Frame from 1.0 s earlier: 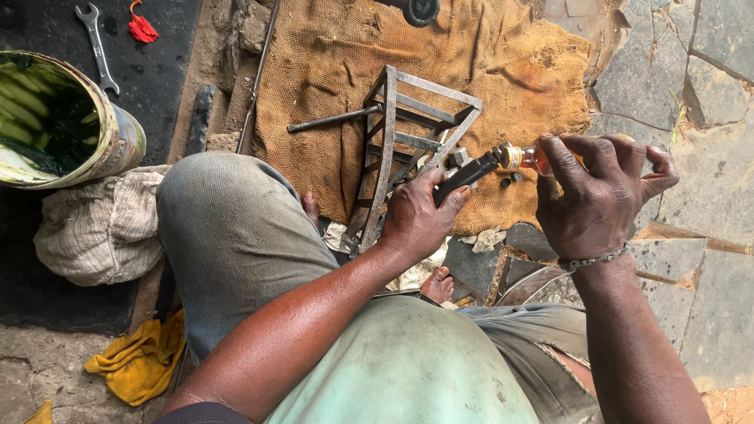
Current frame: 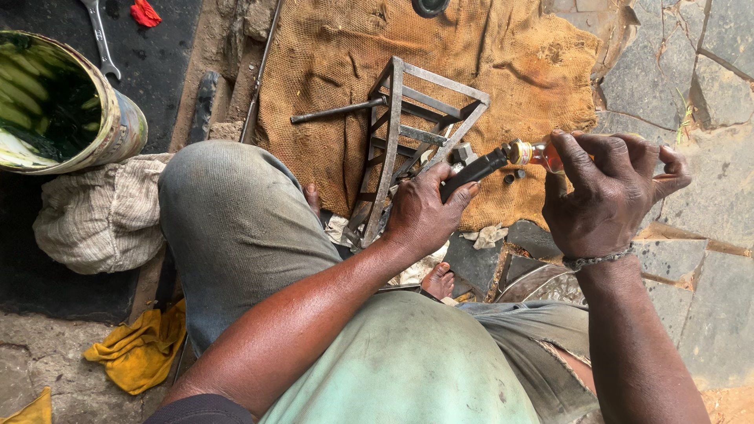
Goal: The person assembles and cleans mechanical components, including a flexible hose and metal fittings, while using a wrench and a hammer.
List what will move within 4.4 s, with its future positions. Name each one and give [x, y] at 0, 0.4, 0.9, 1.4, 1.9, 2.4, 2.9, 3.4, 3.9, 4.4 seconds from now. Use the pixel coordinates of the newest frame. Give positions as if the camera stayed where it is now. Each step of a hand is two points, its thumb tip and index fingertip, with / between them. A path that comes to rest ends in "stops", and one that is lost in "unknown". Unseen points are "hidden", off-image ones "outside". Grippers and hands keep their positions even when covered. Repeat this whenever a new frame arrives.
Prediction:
black flexible hose with metal end fitting: [455, 181] [453, 183] [452, 183] [451, 185] [442, 186] [444, 182] [447, 186] [439, 179] [481, 194] [491, 188]
small plastic bottle of amber oil: [551, 154] [551, 155] [550, 157] [571, 169] [515, 199] [492, 199] [499, 202] stops
left hand: [475, 188]/[456, 186] [474, 189]/[454, 189] [473, 189]/[454, 186] [473, 189]/[457, 189] [461, 192]/[445, 195] [455, 194]/[442, 190] [461, 197]/[448, 196] [466, 182]/[456, 174] [430, 174]/[423, 157] [423, 173]/[418, 161]
right hand: [566, 175]/[556, 153] [563, 174]/[554, 155] [564, 177]/[555, 156] [527, 174]/[552, 147] [494, 202]/[508, 200] [472, 208]/[489, 208] [486, 211]/[512, 217] [418, 229]/[412, 213] [466, 199]/[468, 199] [478, 187]/[479, 191]

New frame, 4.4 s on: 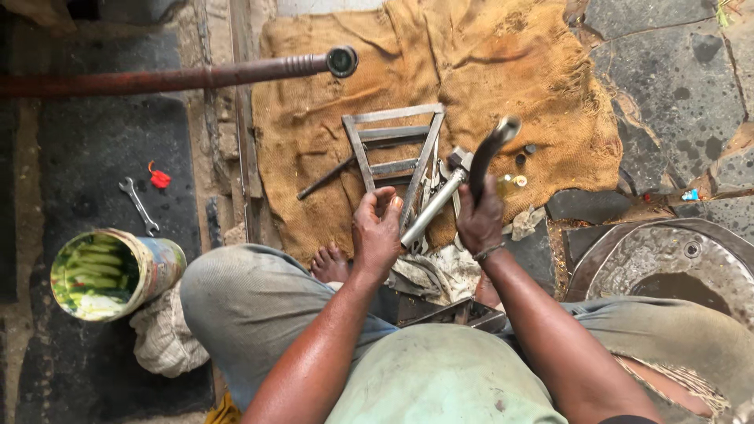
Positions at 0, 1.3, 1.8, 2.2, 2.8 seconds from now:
black flexible hose with metal end fitting: [477, 179] [446, 186] [651, 145] [576, 58] [455, 186]
left hand: [397, 199]/[392, 191] [393, 191]/[388, 185] [392, 197]/[389, 191] [387, 185]/[385, 180] [390, 185]/[389, 172]
right hand: [464, 185]/[469, 187] [471, 196]/[472, 190] [524, 163]/[536, 150] [538, 120]/[544, 112] [451, 211]/[457, 210]

